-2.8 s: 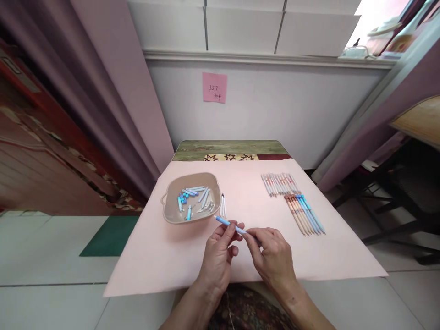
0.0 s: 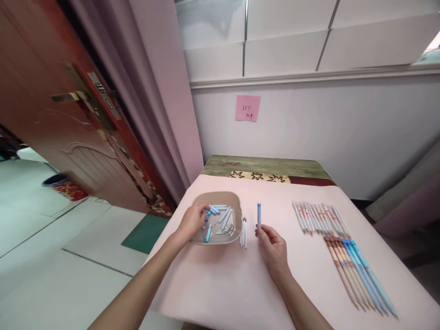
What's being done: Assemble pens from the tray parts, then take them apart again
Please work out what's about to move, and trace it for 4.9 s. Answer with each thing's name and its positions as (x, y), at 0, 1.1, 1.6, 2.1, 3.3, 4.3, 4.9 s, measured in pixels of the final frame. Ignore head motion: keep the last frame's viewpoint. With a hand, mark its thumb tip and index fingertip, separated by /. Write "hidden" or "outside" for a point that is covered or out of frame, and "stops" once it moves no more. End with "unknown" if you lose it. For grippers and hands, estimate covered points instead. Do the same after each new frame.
light blue pen: (259, 223) (255, 225) (255, 226) (252, 227) (252, 235) (378, 265) (378, 270)
right hand: (260, 231)/(257, 227) (259, 234)/(254, 232) (258, 236)/(254, 235) (256, 237)/(252, 237) (255, 246)/(254, 247) (393, 280)/(391, 280) (359, 260)/(360, 258)

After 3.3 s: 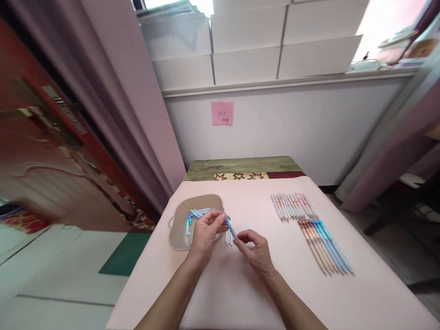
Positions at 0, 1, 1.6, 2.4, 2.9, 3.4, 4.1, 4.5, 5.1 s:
light blue pen: (234, 233) (341, 239) (340, 243) (340, 248) stops
lavender-blue pen upper barrel: hidden hidden hidden (195, 215) (195, 215) (195, 216) (192, 210) (183, 209) (155, 213)
left hand: (226, 215)/(225, 217) (237, 276)/(236, 274) (230, 275)/(227, 274) (178, 229)/(176, 228) (189, 212)/(191, 211) (194, 217)/(196, 216) (196, 214)/(194, 217) (188, 209)/(190, 212) (162, 216)/(163, 216)
right hand: (237, 242)/(236, 243) (349, 248)/(349, 249) (322, 236)/(323, 234) (237, 228)/(242, 238) (237, 229)/(241, 237) (236, 229)/(240, 238) (233, 230)/(238, 239) (233, 231)/(237, 239) (236, 215)/(238, 222)

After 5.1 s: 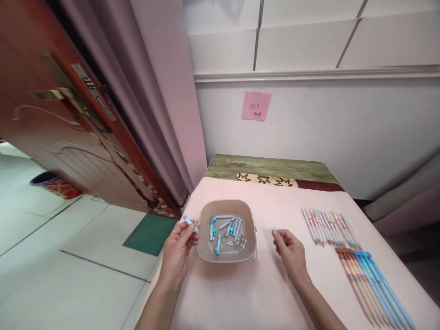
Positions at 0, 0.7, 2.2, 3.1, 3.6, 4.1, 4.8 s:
lavender-blue pen upper barrel: (190, 224) (190, 230) (187, 227) (198, 228) (203, 232) (210, 232) (220, 230)
left hand: (196, 225)/(195, 222) (194, 230)/(193, 227) (193, 229)/(190, 227) (203, 229)/(201, 227) (208, 231)/(207, 232) (213, 231)/(213, 231) (219, 229)/(221, 229)
right hand: (273, 233)/(273, 239) (222, 253)/(222, 251) (230, 226)/(227, 226) (235, 238)/(233, 239) (230, 233)/(229, 233) (228, 230)/(230, 230) (233, 231)/(232, 231)

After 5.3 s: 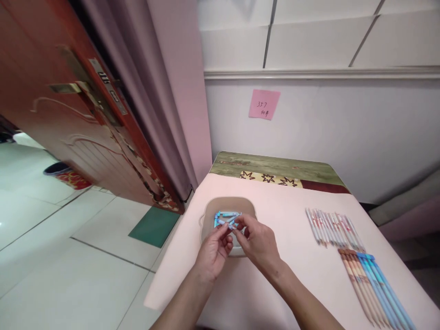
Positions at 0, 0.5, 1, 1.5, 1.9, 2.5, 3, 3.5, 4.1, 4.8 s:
lavender-blue pen upper barrel: (225, 224) (226, 226) (227, 228) (227, 228) (209, 217) (202, 219) (213, 223) (225, 223) (223, 222) (220, 222)
left hand: (228, 225)/(227, 224) (229, 227)/(229, 224) (227, 229)/(229, 227) (228, 228)/(229, 229) (203, 214)/(204, 213) (201, 219)/(202, 219) (212, 223)/(215, 220) (223, 223)/(225, 221) (221, 223)/(227, 218) (223, 224)/(222, 219)
right hand: (237, 230)/(235, 225) (240, 231)/(235, 226) (238, 232)/(231, 226) (235, 230)/(232, 224) (241, 228)/(238, 228) (220, 240)/(218, 241) (234, 231)/(231, 232) (238, 224)/(239, 222) (236, 225)/(237, 225) (236, 227)/(237, 228)

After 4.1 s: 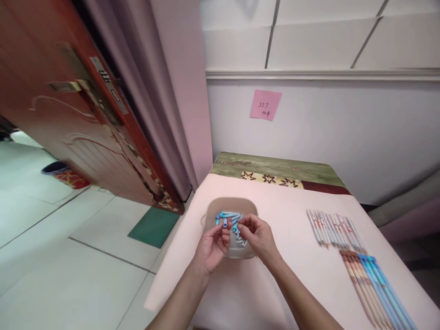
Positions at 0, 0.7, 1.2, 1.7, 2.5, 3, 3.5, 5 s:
lavender-blue pen upper barrel: (225, 223) (222, 223) (211, 221) (218, 225) (226, 224) (227, 224) (226, 224) (204, 220)
left hand: (223, 224)/(229, 219) (226, 225)/(224, 220) (210, 222)/(210, 222) (217, 226)/(217, 224) (225, 223)/(225, 221) (227, 224)/(227, 222) (225, 223)/(228, 223) (201, 219)/(203, 216)
right hand: (238, 226)/(239, 226) (238, 228)/(239, 229) (243, 232)/(241, 234) (240, 236)/(239, 233) (236, 221)/(237, 227) (236, 226)/(235, 229) (241, 222)/(244, 221) (238, 237)/(235, 236)

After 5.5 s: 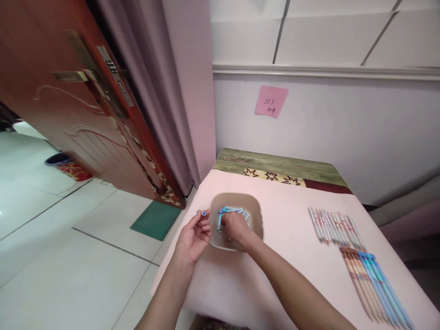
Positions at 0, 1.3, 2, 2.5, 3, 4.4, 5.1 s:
lavender-blue pen upper barrel: (203, 214) (244, 236) (220, 218) (205, 218) (206, 218) (210, 219) (218, 221)
left hand: (202, 213)/(204, 211) (244, 234)/(243, 234) (220, 219)/(221, 218) (205, 218)/(207, 217) (208, 223)/(210, 217) (210, 219)/(213, 217) (218, 221)/(220, 222)
right hand: (227, 226)/(224, 227) (253, 241)/(246, 237) (259, 226)/(256, 223) (246, 219)/(244, 221) (244, 219)/(242, 222) (245, 214)/(242, 217) (244, 204)/(245, 206)

